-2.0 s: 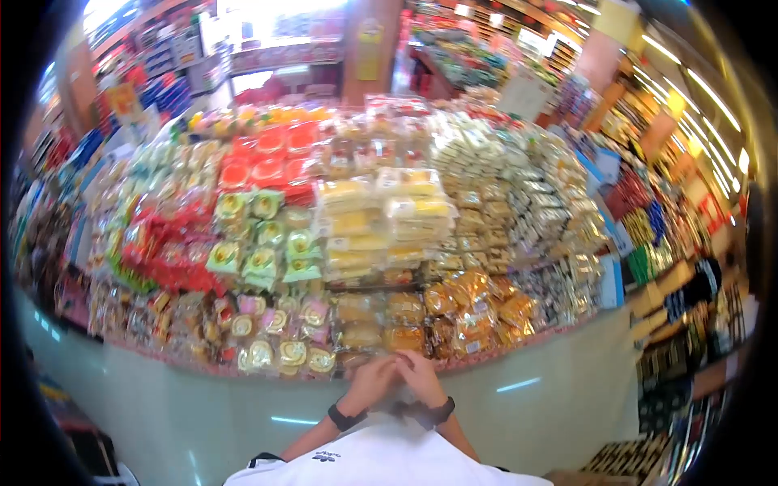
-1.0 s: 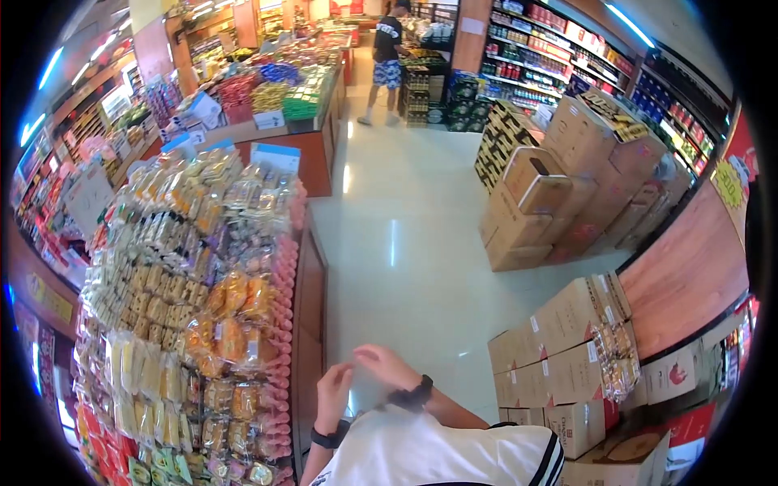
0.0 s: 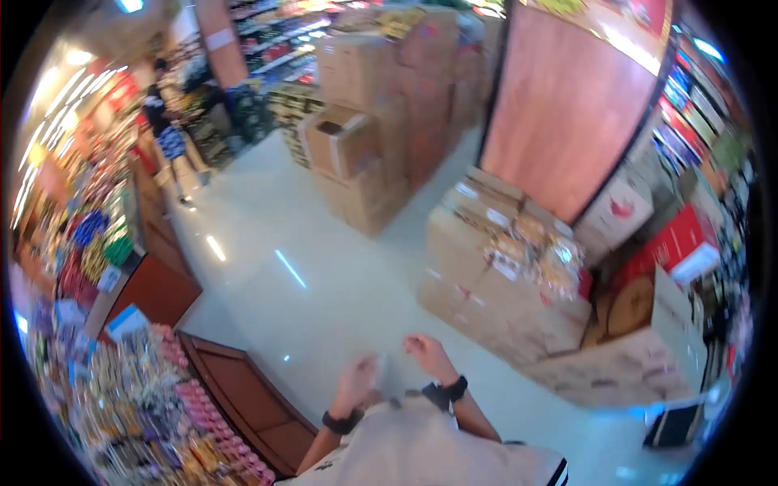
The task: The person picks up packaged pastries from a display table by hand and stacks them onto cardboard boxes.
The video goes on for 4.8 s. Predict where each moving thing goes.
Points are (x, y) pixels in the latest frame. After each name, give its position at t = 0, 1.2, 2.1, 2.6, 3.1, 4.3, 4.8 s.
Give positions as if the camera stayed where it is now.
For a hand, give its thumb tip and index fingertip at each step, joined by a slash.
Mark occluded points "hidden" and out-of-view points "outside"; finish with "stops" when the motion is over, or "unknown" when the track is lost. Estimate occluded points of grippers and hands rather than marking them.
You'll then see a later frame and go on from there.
clear-wrapped golden pastry: (508, 254) (508, 254) (456, 240) (326, 341) (281, 428) outside outside
left hand: (373, 363)/(375, 358) (465, 272)/(466, 261) (446, 238)/(444, 240) (320, 369)/(320, 369) (288, 460)/(290, 456) outside outside
right hand: (407, 349)/(406, 342) (493, 282)/(493, 279) (480, 271)/(476, 268) (345, 334)/(338, 319) (292, 408)/(283, 400) outside outside

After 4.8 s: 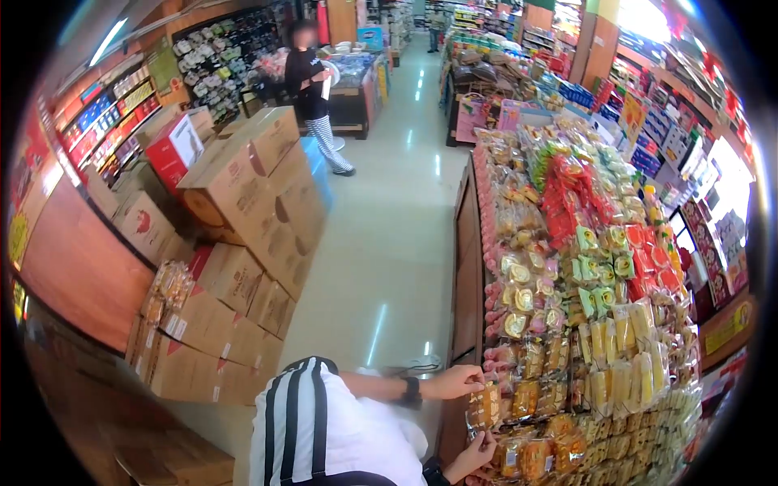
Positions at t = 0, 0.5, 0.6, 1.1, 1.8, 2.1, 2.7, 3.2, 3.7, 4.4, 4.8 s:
clear-wrapped golden pastry: (484, 408) (536, 360) (539, 356) (542, 356) (534, 358) stops
left hand: (482, 387)/(480, 385) (536, 338)/(533, 339) (531, 338)/(526, 340) (543, 334)/(544, 334) (462, 403)/(466, 405) (449, 362)/(454, 361) (474, 316)/(476, 318) (487, 357)/(488, 360) (394, 393)/(398, 395) (342, 406)/(342, 405) (379, 342)/(386, 344)
right hand: (484, 433)/(488, 430) (526, 385)/(528, 386) (531, 378)/(533, 381) (529, 372)/(535, 376) (427, 462)/(432, 465) (435, 442)/(441, 441) (462, 391)/(469, 393) (414, 431)/(415, 434) (316, 420)/(318, 421) (277, 405)/(279, 405) (310, 371)/(311, 372)

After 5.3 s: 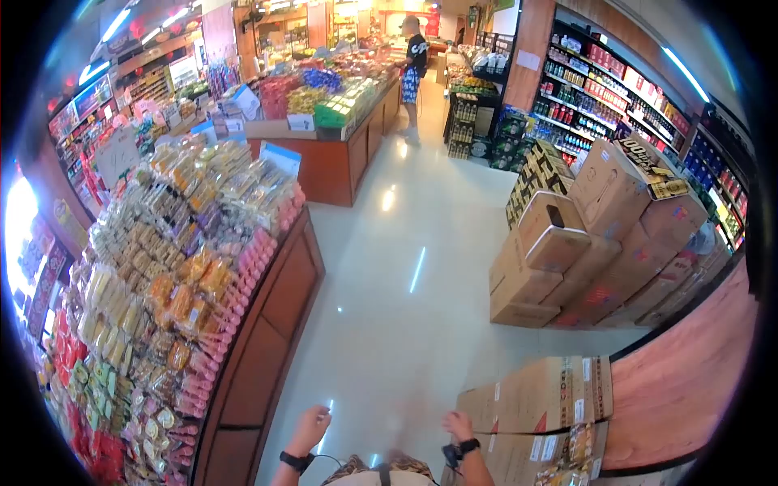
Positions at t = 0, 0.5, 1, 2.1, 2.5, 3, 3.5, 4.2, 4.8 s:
clear-wrapped golden pastry: hidden hidden hidden outside (548, 451) (537, 386) (321, 362) (217, 385) (187, 356)
left hand: (331, 416)/(328, 411) (341, 385)/(339, 383) (322, 274)/(321, 274) (557, 480)/(569, 470) (584, 477)/(590, 469) (528, 406)/(527, 395) (288, 386)/(279, 373) (199, 406)/(189, 401) (172, 359)/(165, 352)
right hand: (447, 412)/(445, 413) (444, 400)/(442, 401) (474, 397)/(472, 399) outside (593, 447)/(599, 450) (547, 364)/(558, 358) (336, 364)/(344, 350) (208, 374)/(208, 362) (183, 344)/(183, 333)

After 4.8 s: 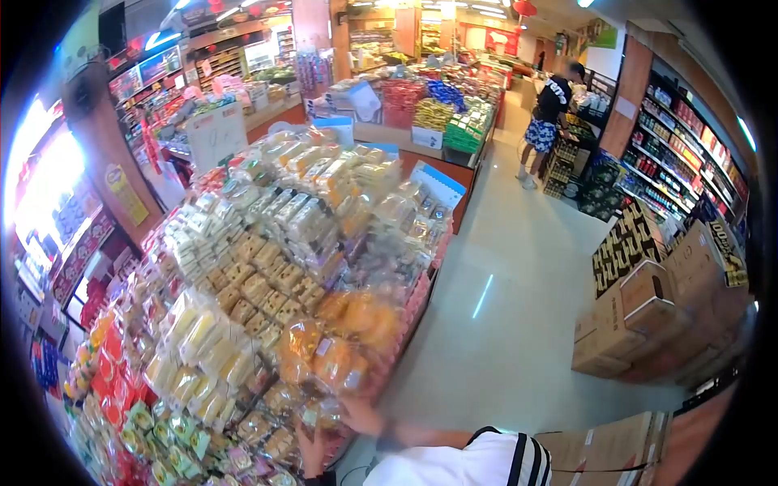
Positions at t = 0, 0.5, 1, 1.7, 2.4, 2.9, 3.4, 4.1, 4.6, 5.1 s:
clear-wrapped golden pastry: (319, 413) (311, 416) (297, 421) (305, 418) stops
left hand: (319, 430)/(301, 418) (309, 437)/(294, 434) (281, 469)/(278, 461) (344, 475)/(340, 469) outside/(391, 484) outside outside outside/(519, 483) (604, 424)/(600, 419) (615, 389)/(612, 388)
right hand: (339, 414)/(337, 399) (316, 410)/(312, 397) (297, 413)/(292, 398) (436, 430)/(436, 425) (449, 401)/(446, 393) (427, 482)/(422, 471) outside/(480, 484) (580, 445)/(575, 437) (627, 423)/(623, 419) (628, 404)/(625, 402)

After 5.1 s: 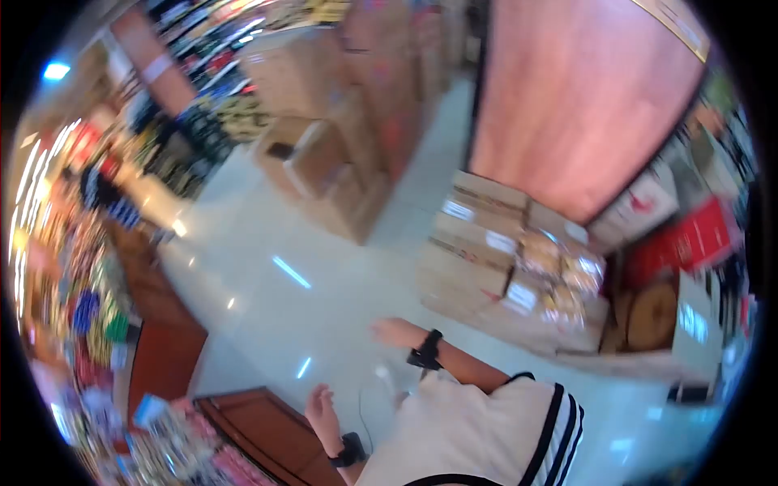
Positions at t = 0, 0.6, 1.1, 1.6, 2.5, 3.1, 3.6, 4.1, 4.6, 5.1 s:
clear-wrapped golden pastry: (563, 305) (563, 305) (563, 305) (566, 301) (531, 310) (423, 395) outside outside outside outside
left hand: (324, 391)/(325, 386) (359, 333)/(362, 328) (471, 319)/(474, 313) (525, 318)/(530, 300) (521, 327)/(517, 314) (419, 430)/(389, 416) outside outside outside outside
right hand: (372, 337)/(372, 329) (457, 336)/(459, 329) (557, 324)/(558, 319) (574, 316)/(580, 307) (554, 319)/(554, 313) (444, 385)/(439, 368) (379, 477)/(368, 466) outside outside outside

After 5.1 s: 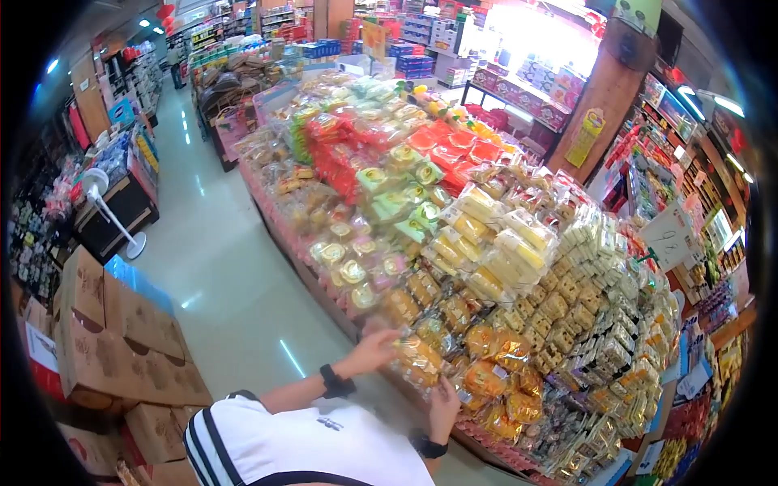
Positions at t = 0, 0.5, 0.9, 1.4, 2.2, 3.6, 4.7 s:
clear-wrapped golden pastry: (418, 360) (414, 296) (414, 277) (411, 267) (417, 280) stops
left hand: (395, 353)/(400, 336) (392, 285)/(395, 274) (392, 266)/(398, 253) (391, 256)/(397, 244) (386, 276)/(383, 257) (385, 357)/(394, 359) outside
right hand: (434, 389)/(442, 378) (425, 318)/(436, 312) (416, 291)/(430, 288) (413, 278)/(425, 275) (432, 353)/(437, 348) (400, 417)/(409, 417) outside

